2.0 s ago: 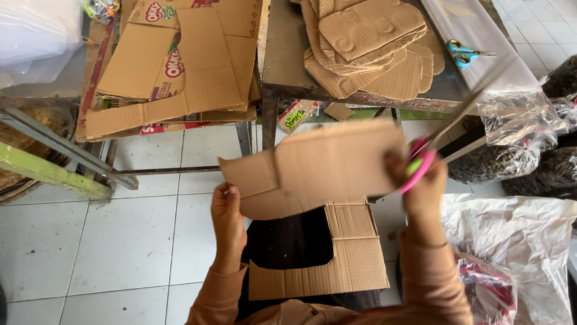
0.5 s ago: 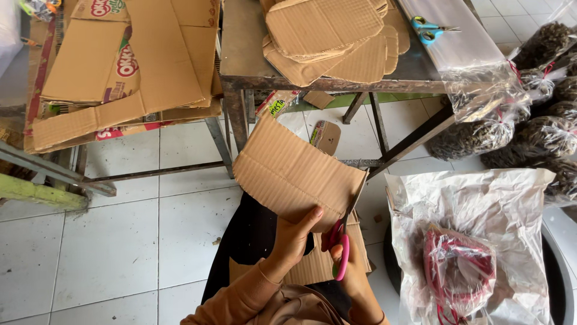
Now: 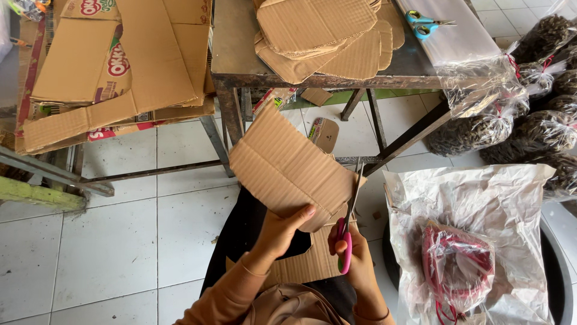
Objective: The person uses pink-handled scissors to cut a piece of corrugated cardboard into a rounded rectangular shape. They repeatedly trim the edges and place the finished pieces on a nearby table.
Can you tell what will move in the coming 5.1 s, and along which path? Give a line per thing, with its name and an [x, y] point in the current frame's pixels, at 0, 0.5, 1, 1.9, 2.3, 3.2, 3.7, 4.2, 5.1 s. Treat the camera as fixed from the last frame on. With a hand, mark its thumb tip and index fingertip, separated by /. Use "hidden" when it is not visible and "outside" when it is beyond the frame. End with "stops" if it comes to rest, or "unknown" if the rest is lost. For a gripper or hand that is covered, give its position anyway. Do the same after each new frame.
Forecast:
pink-handled scissors: [349, 217] [351, 219] [384, 203] [348, 217] [352, 217] [377, 201] [382, 196] [342, 203] [349, 206]
rounded cardboard piece with lengthwise crease: [293, 170] [299, 161] [322, 189] [314, 209] [307, 204] [294, 199] [311, 174] [287, 173] [288, 177]
left hand: [312, 210]/[311, 200] [302, 211]/[300, 181] [302, 221]/[306, 196] [286, 189]/[279, 184] [284, 184]/[276, 178] [298, 172]/[292, 167] [320, 226]/[298, 201] [296, 199]/[301, 197] [295, 212]/[299, 207]
right hand: [346, 245]/[332, 237] [342, 248]/[336, 242] [347, 223]/[350, 216] [339, 239]/[330, 226] [345, 242]/[338, 239] [351, 224]/[349, 218] [351, 199]/[354, 194] [336, 228]/[326, 214] [340, 230]/[341, 228]

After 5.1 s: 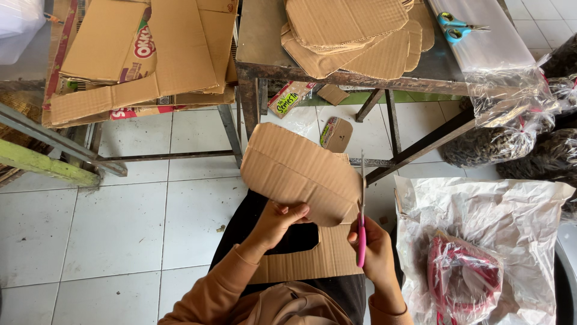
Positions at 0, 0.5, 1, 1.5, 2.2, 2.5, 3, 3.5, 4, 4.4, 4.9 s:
pink-handled scissors: [362, 209] [400, 200] [352, 219] [358, 216] [360, 220] [375, 224] [404, 215] [402, 238] [394, 251] [358, 283] [334, 280]
rounded cardboard piece with lengthwise crease: [302, 174] [333, 201] [312, 200] [311, 205] [304, 205] [308, 197] outside hidden hidden hidden hidden
cardboard sheet with crosswise creases: [338, 242] [338, 242] [338, 242] [338, 242] [338, 242] [338, 242] [338, 242] [338, 242] [335, 214] [340, 184] [352, 227]
left hand: [306, 210]/[311, 205] [305, 217]/[305, 212] [280, 181]/[281, 186] [285, 185]/[284, 190] [288, 183]/[278, 186] [296, 169]/[288, 170] outside [328, 160]/[322, 141] [318, 256]/[316, 238] [321, 203]/[315, 187] [322, 231]/[309, 190]
right hand: [351, 232]/[351, 231] [362, 220]/[368, 213] [338, 241]/[342, 229] [340, 240]/[348, 236] [346, 242]/[360, 239] [365, 232]/[363, 222] [392, 226]/[378, 222] [389, 248]/[379, 245] [380, 256]/[374, 258] [359, 306]/[344, 302] [337, 295]/[326, 307]

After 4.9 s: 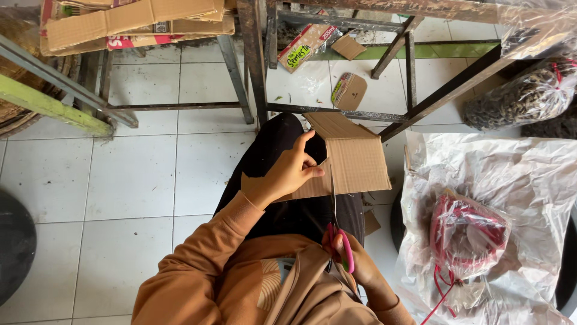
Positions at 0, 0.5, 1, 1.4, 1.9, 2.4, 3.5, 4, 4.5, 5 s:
pink-handled scissors: [335, 221] [330, 226] [330, 222] [356, 236] [424, 218] [385, 213] [350, 214] [360, 197] [350, 205] [355, 206]
cardboard sheet with crosswise creases: [352, 153] [330, 151] [324, 151] [317, 145] [313, 141] [322, 120] [299, 159] [326, 132] [309, 135] [313, 150]
narrow cardboard strip with yellow printed back: hidden hidden [283, 214] [270, 184] [380, 193] hidden hidden hidden hidden hidden
left hand: [324, 172]/[312, 131] [317, 182]/[304, 140] [313, 196]/[289, 146] [284, 162]/[273, 131] [303, 130]/[263, 121] [293, 102]/[291, 100] [321, 113]/[322, 113] [333, 206]/[333, 190] [341, 173]/[343, 169] [346, 187]/[348, 187]
right hand: [337, 233]/[326, 247] [335, 233]/[326, 251] [331, 228]/[327, 249] [361, 245]/[351, 250] [411, 227]/[399, 230] [368, 225]/[363, 222] [343, 237]/[341, 237] [353, 216]/[341, 217] [340, 224]/[336, 225] [346, 226]/[333, 225]

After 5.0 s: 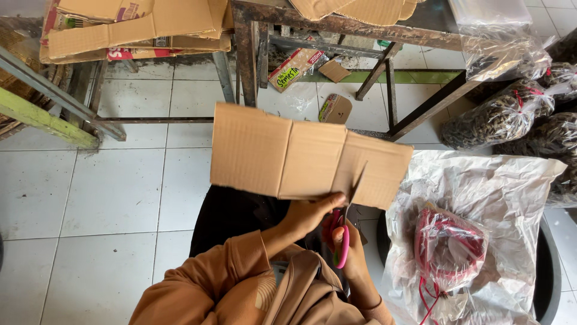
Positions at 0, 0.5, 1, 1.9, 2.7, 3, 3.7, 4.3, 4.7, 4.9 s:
pink-handled scissors: [347, 212] [356, 212] [359, 205] [326, 219] [333, 220] [335, 214] [354, 217] [363, 218] [382, 201] [399, 194]
cardboard sheet with crosswise creases: [308, 158] [315, 166] [312, 173] [274, 154] [287, 160] [283, 161] [306, 170] [312, 173] [303, 163] [324, 160]
left hand: [339, 194]/[340, 195] [344, 208]/[344, 211] [343, 214]/[344, 217] [321, 177]/[322, 173] [332, 187]/[334, 183] [333, 189]/[334, 189] [348, 210]/[348, 218] [352, 223]/[354, 226] [338, 214]/[339, 212] [338, 218]/[340, 213]
right hand: [338, 231]/[326, 231] [347, 225]/[335, 229] [353, 218]/[340, 229] [313, 231]/[313, 227] [326, 240]/[317, 225] [322, 231]/[319, 235] [342, 225]/[335, 223] [356, 225]/[344, 225] [366, 209]/[358, 211] [367, 201]/[372, 199]

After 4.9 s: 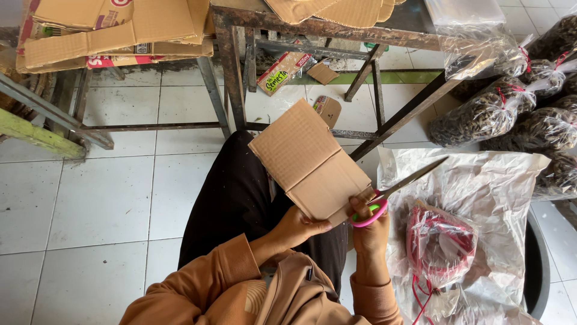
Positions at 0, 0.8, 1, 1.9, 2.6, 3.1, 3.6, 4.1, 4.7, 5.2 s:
pink-handled scissors: [386, 194] [342, 204] [344, 204] [346, 209] [365, 201] [344, 216] [351, 215] [361, 207] stops
cardboard sheet with crosswise creases: [311, 162] [284, 155] [285, 157] [294, 137] [329, 155] [322, 169] [326, 176] [333, 179] [317, 178] [301, 176]
left hand: [326, 220]/[328, 215] [302, 190]/[303, 178] [304, 192]/[306, 181] [293, 185]/[296, 161] [288, 168]/[289, 169] [293, 174]/[286, 171] [299, 185]/[286, 174] [305, 191]/[291, 181] [295, 184]/[281, 172] [285, 178]/[271, 160]
right hand: [355, 202]/[359, 200] [331, 227]/[328, 224] [334, 222]/[330, 226] [331, 230]/[335, 228] [353, 228]/[341, 212] [324, 225]/[340, 224] [342, 224]/[336, 225] [352, 215]/[348, 223] [356, 222]/[344, 220] [351, 226]/[344, 221]

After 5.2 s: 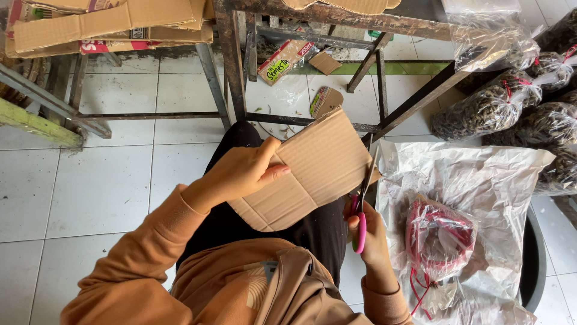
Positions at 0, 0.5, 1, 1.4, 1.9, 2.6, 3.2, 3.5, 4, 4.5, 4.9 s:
pink-handled scissors: [362, 199] [350, 189] [345, 196] [350, 198] [351, 203] [360, 201] [355, 201] [348, 205] [388, 191] [364, 197] [343, 200]
cardboard sheet with crosswise creases: [304, 170] [295, 153] [285, 161] [287, 158] [293, 160] [300, 169] [290, 164] [278, 146] [290, 146] [328, 162] [307, 155]
left hand: [287, 172]/[274, 153] [316, 211]/[320, 190] [327, 186]/[337, 191] [320, 187]/[327, 188] [321, 195]/[328, 194] [319, 207]/[321, 207] [299, 208]/[298, 208] [277, 196]/[280, 191] [275, 198]/[280, 193] [291, 145]/[294, 147] [280, 139]/[277, 145]
right hand: [354, 222]/[347, 216] [347, 205]/[328, 210] [340, 218]/[323, 213] [342, 225]/[335, 217] [340, 218]/[332, 222] [349, 220]/[340, 217] [348, 231]/[337, 220] [340, 232]/[334, 226] [350, 213]/[353, 204] [333, 216]/[338, 210] [320, 222]/[342, 212]

